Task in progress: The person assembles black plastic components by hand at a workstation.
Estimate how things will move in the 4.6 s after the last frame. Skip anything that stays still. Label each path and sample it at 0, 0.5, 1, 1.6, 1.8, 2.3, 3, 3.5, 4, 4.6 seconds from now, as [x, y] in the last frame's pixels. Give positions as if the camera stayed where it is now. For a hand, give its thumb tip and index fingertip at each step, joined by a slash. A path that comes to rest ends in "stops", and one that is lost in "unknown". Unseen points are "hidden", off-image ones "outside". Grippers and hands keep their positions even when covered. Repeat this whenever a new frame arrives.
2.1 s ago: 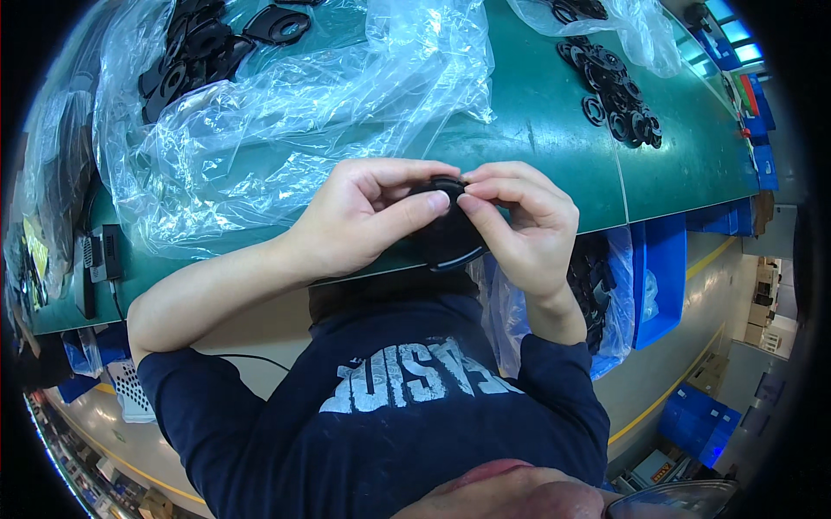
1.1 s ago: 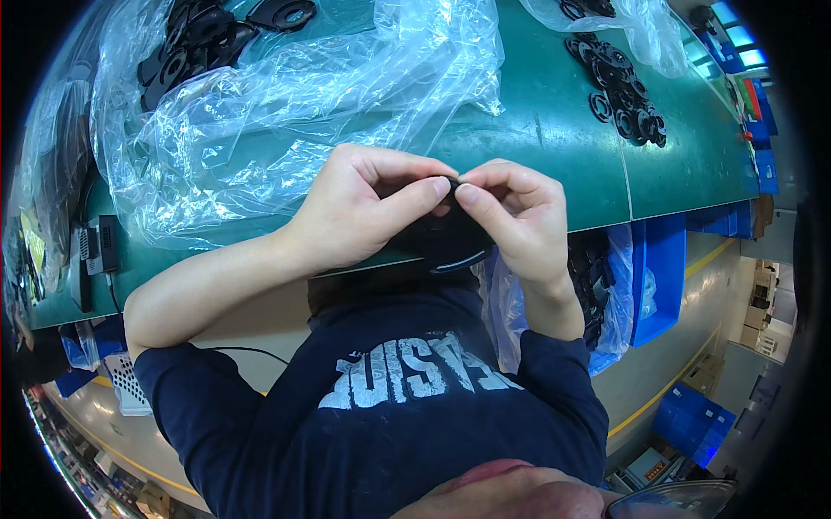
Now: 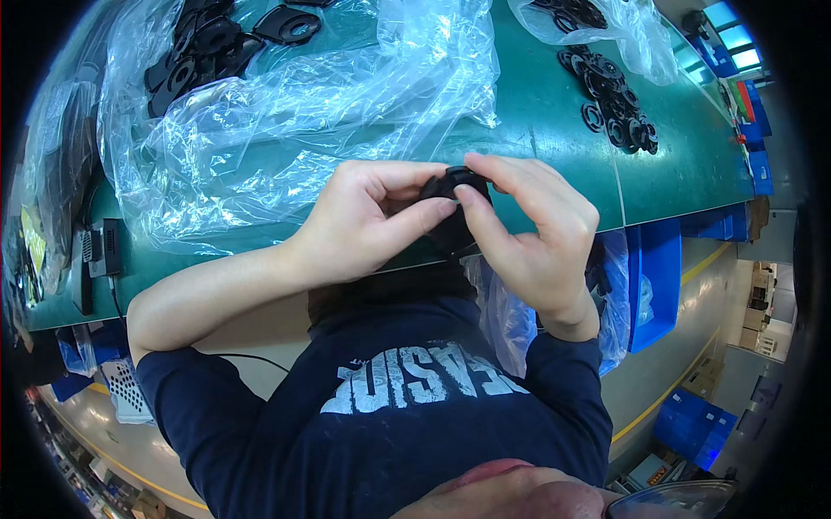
black plastic plate with round hole: [453, 214] [471, 226] [458, 230] [459, 241] [460, 246] [467, 248] [460, 251] [462, 227] [458, 199] [468, 212]
left hand: [444, 210]/[459, 170] [444, 207]/[464, 164] [435, 198]/[445, 185] [433, 197]/[446, 195] [437, 198]/[453, 197] [438, 207]/[451, 204] [436, 207]/[447, 206] [439, 187]/[450, 171] [436, 195]/[448, 168] [442, 197]/[461, 184]
right hand: [478, 191]/[485, 162] [484, 190]/[489, 181] [469, 204]/[468, 190] [462, 202]/[455, 201] [461, 199]/[454, 199] [468, 206]/[459, 204] [458, 208]/[453, 215] [466, 177]/[455, 173] [481, 180]/[475, 144] [476, 190]/[475, 154]

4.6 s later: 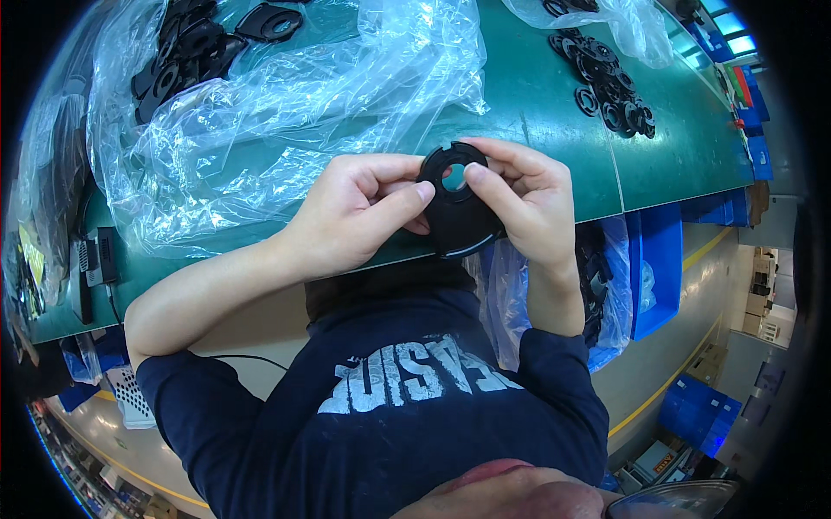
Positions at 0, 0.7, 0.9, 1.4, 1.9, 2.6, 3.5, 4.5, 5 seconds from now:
black plastic plate with round hole: [458, 202] [457, 197] [462, 194] [461, 258] [552, 282] [539, 278] hidden hidden hidden
black plastic plate with round hole: [269, 22] [269, 22] [269, 22] [269, 22] [269, 22] [269, 22] [273, 22] [343, 10] [432, 138]
black plastic ring insert: hidden hidden hidden hidden hidden hidden hidden [608, 73] [595, 45]
left hand: [429, 188]/[450, 174] [428, 192]/[448, 169] [423, 182]/[441, 161] [434, 230]/[445, 236] [419, 226]/[437, 231] [422, 239]/[441, 240] [276, 27]/outside outside [412, 107]/[433, 105]
right hand: [466, 179]/[464, 142] [467, 171]/[482, 134] [454, 202]/[460, 149] [480, 255]/[476, 213] [564, 277]/[565, 274] [533, 283]/[550, 266] [524, 259]/[528, 250] [602, 71]/[604, 62] [592, 55]/[589, 49]

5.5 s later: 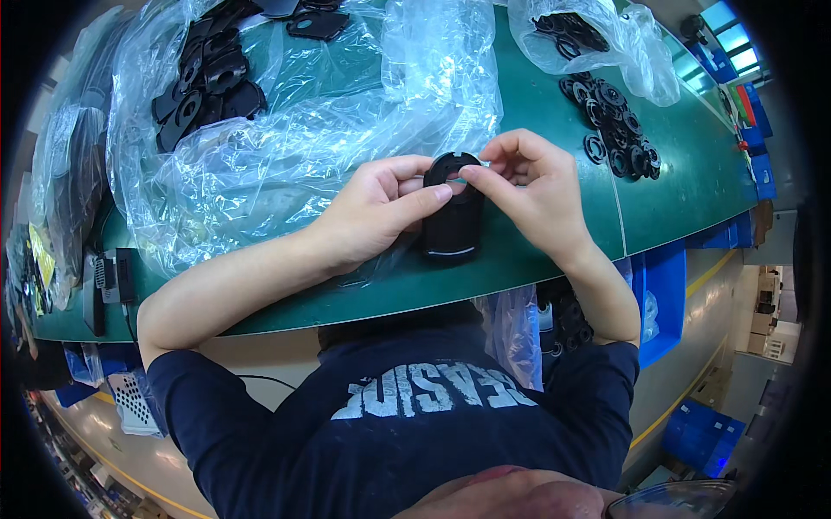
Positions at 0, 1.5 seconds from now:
black plastic ring insert: [457, 176] [460, 196]
left hand: [448, 191]/[465, 174] [449, 199]/[464, 193]
right hand: [472, 172]/[476, 157] [579, 61]/[582, 50]

